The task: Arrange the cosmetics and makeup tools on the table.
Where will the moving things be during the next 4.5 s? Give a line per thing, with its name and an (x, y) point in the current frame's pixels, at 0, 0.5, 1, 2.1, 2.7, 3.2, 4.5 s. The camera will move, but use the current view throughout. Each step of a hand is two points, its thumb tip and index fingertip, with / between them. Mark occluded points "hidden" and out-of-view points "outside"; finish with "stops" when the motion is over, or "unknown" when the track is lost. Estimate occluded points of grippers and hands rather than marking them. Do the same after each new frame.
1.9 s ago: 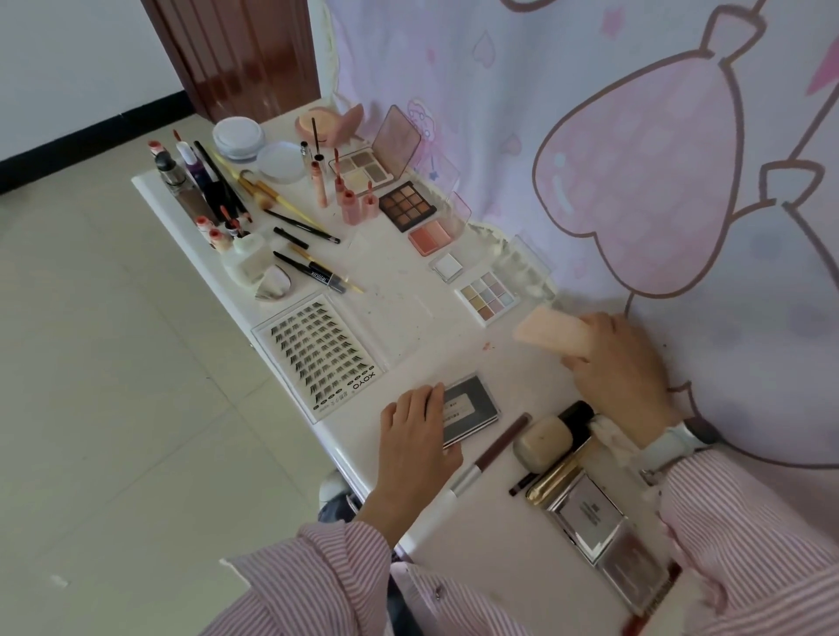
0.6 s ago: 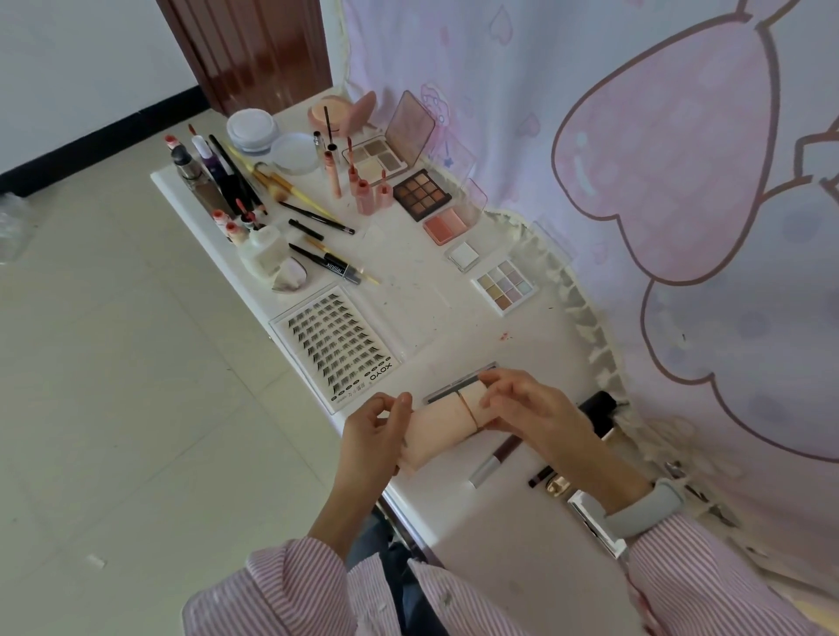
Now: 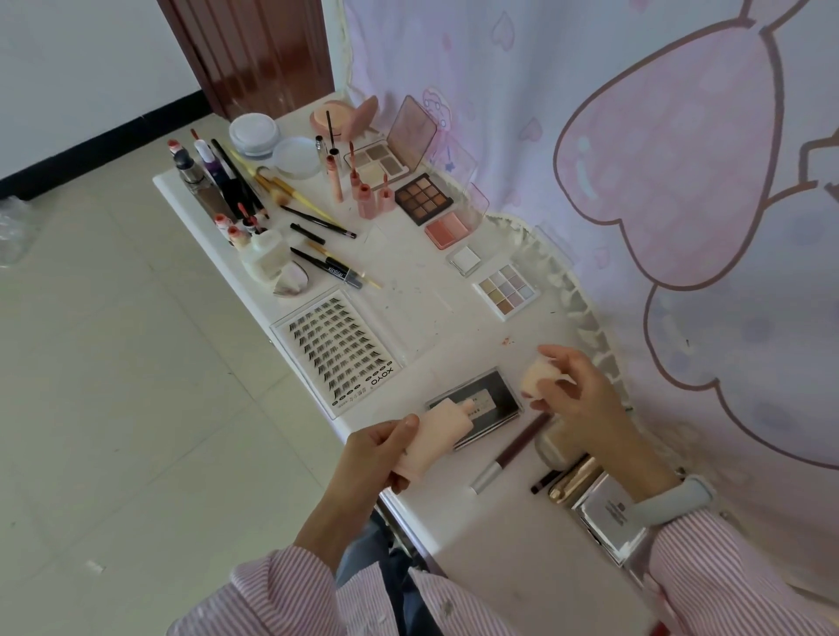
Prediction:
peach cosmetic tube: (433, 438) (449, 406) (491, 374) (543, 328) stops
small peach cap: (539, 378) (483, 328) (461, 323) stops
mirrored powder compact: (482, 405) (482, 405) (482, 405) (455, 418) (426, 430) (444, 399) (435, 433)
left hand: (415, 414)/(430, 439) (445, 418)/(445, 402) (477, 387)/(482, 368) (421, 448)/(415, 408) (413, 412)/(430, 408) (454, 445)/(454, 400) (416, 380)/(431, 402)
right hand: (536, 377)/(530, 350) (492, 328)/(491, 316) (493, 366)/(493, 356) (476, 438)/(449, 376) (436, 452)/(432, 379) (462, 384)/(444, 364) (455, 429)/(437, 428)

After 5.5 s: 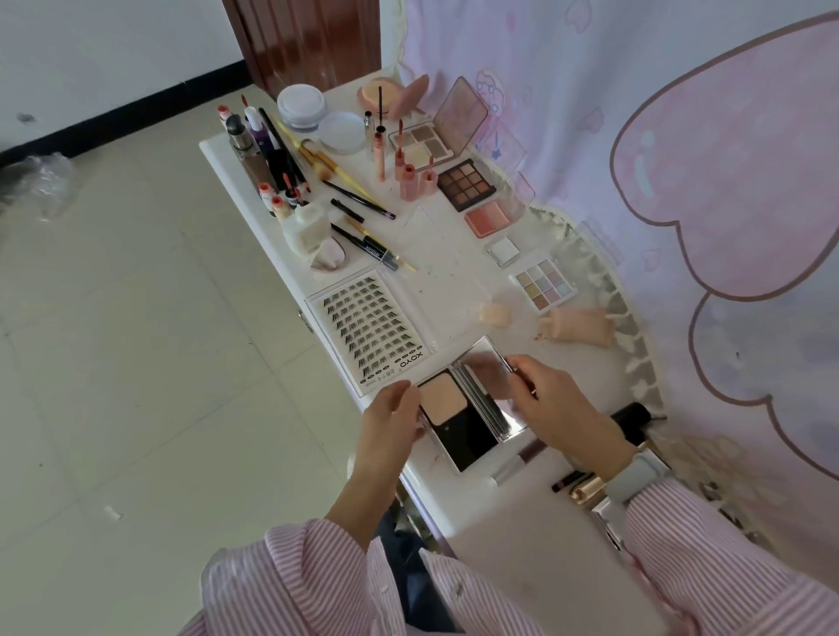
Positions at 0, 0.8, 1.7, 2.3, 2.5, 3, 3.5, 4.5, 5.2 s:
mirrored powder compact: (469, 409) (446, 398) stops
red lip gloss with silver cap: (519, 460) (519, 460) outside outside outside outside outside (659, 376) (590, 320)
left hand: (415, 387)/(419, 382) (421, 435)/(385, 393) outside outside outside outside outside (471, 478)/(403, 438) (477, 490)/(384, 442)
right hand: (503, 368)/(492, 369) (536, 433)/(526, 416) outside outside outside outside (777, 603)/(780, 630) (624, 379)/(625, 397) (558, 342)/(557, 335)

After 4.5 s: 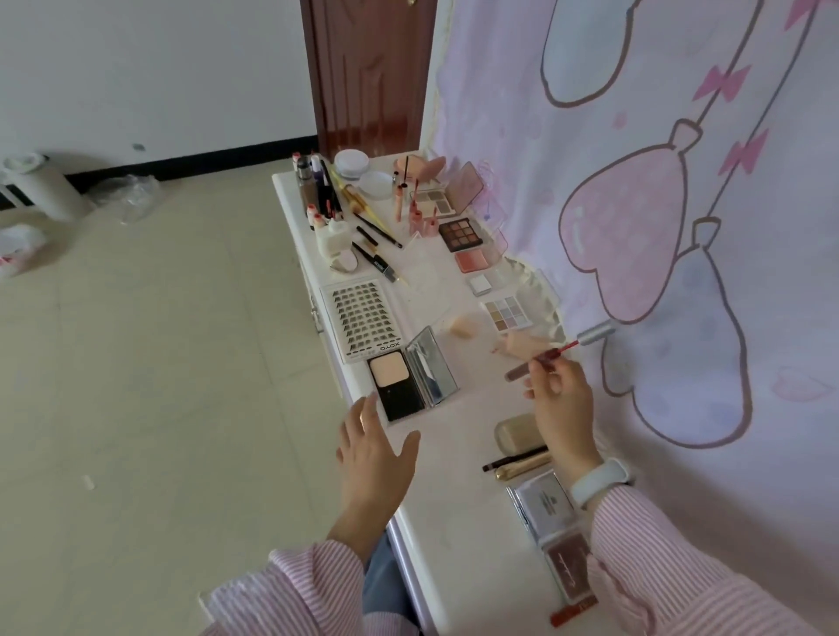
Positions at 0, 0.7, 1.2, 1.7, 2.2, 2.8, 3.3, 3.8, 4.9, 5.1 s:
red lip gloss with silver cap: (553, 354) (528, 335) (520, 332) (524, 347) (522, 336) stops
beige foundation bottle: (519, 434) (519, 434) (519, 434) (519, 434) (519, 434) (519, 434) (519, 434) (510, 432) (502, 438) (503, 436)
black foundation cap with wand: hidden hidden hidden hidden hidden hidden hidden (562, 421) (540, 411) (540, 409)
left hand: (413, 425)/(368, 387) (419, 454)/(354, 401) (419, 454)/(363, 399) stops
right hand: (533, 358)/(527, 364) (505, 350)/(506, 346) (497, 354)/(494, 351) (498, 359)/(495, 357) (495, 353)/(496, 354) (493, 355)/(498, 355) (520, 375)/(522, 366) (493, 449)/(502, 415) (484, 437)/(502, 416) (489, 438)/(505, 428)

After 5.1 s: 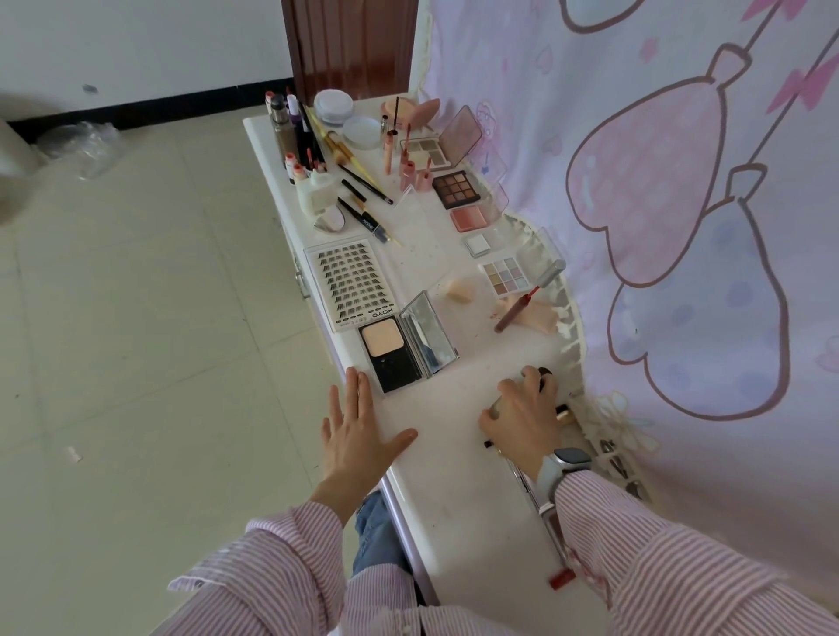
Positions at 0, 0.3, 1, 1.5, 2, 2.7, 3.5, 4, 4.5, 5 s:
beige foundation bottle: (503, 405) (509, 396) (483, 438) (469, 413) (430, 409) (439, 408) (428, 402) (433, 399) (426, 392) (434, 392)
black foundation cap with wand: (541, 376) (516, 386) (441, 416) (440, 366) (452, 388) (471, 396) (489, 378) (481, 375) (491, 359) (488, 367)
left hand: (415, 425)/(355, 369) (396, 416)/(367, 379) (434, 407)/(444, 395) (433, 386)/(440, 389) (458, 416)/(441, 379) (475, 424)/(446, 384) (462, 413)/(440, 379) (463, 412)/(441, 378) (460, 399)/(437, 368) (463, 402)/(441, 368)
right hand: (488, 407)/(504, 396) (492, 397)/(491, 387) (487, 420)/(484, 446) (469, 422)/(461, 412) (476, 371)/(465, 376) (463, 371)/(463, 377) (496, 371)/(469, 366) (485, 373)/(460, 371) (500, 356)/(476, 347) (497, 363)/(468, 360)

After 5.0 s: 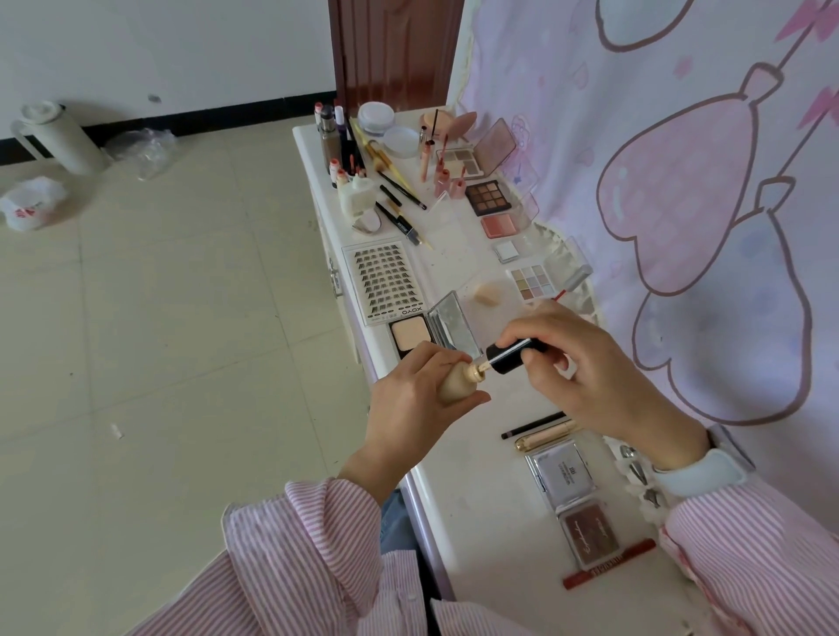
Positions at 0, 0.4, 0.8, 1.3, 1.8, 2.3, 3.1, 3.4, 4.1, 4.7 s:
beige foundation bottle: (459, 382) (455, 389) (451, 382) (510, 392) (525, 367) (532, 354) stops
black foundation cap with wand: (513, 353) (545, 347) (601, 344) (579, 364) (561, 357) (557, 346) stops
black eyeliner pencil: (535, 425) (535, 425) (535, 425) (535, 425) (535, 425) (535, 425) (557, 401) (537, 423) (535, 482) (498, 413)
left hand: (486, 392)/(467, 360) (487, 399)/(466, 366) (481, 388)/(466, 361) (539, 403)/(519, 372) (547, 377)/(523, 346) (540, 361)/(524, 333) (452, 463)/(454, 429) (450, 451)/(452, 418) (493, 455)/(497, 444) (396, 454)/(409, 433)
right hand: (521, 352)/(493, 349) (558, 345)/(531, 333) (607, 349)/(600, 333) (575, 375)/(568, 352) (550, 361)/(563, 348) (545, 351)/(554, 344) (515, 442)/(509, 427) (515, 429)/(509, 436) (536, 437)/(522, 447) (534, 401)/(519, 403)

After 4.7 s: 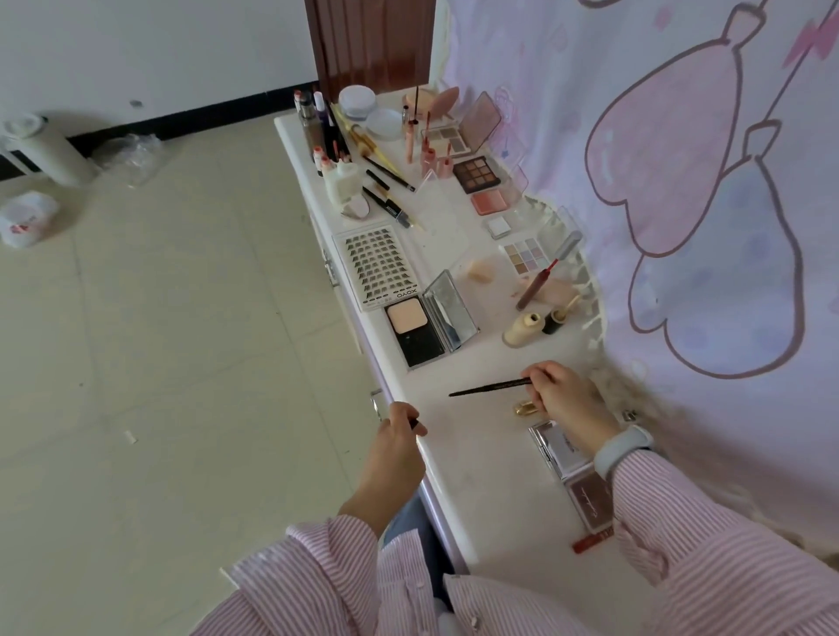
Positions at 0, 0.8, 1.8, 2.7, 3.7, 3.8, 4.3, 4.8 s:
black eyeliner pencil: (496, 386) (465, 373) stops
slim black pencil cap: (413, 422) (457, 391) (450, 393) stops
gold mascara tube: (528, 408) (540, 398) (527, 439) (537, 442) (532, 446) (531, 443) (537, 430) (502, 434)
left hand: (400, 435)/(412, 414) (456, 405)/(450, 386) (505, 431)/(494, 439) (481, 416)/(483, 435) (487, 428)/(483, 425) (485, 436)/(483, 423) (453, 402)/(456, 428) (474, 357)/(470, 373)
right hand: (533, 373)/(519, 377) (530, 410)/(522, 392) (536, 398)/(533, 419) (561, 410)/(555, 423) (557, 411)/(551, 424) (560, 411)/(552, 424) (572, 408)/(567, 418) (495, 457)/(484, 446)

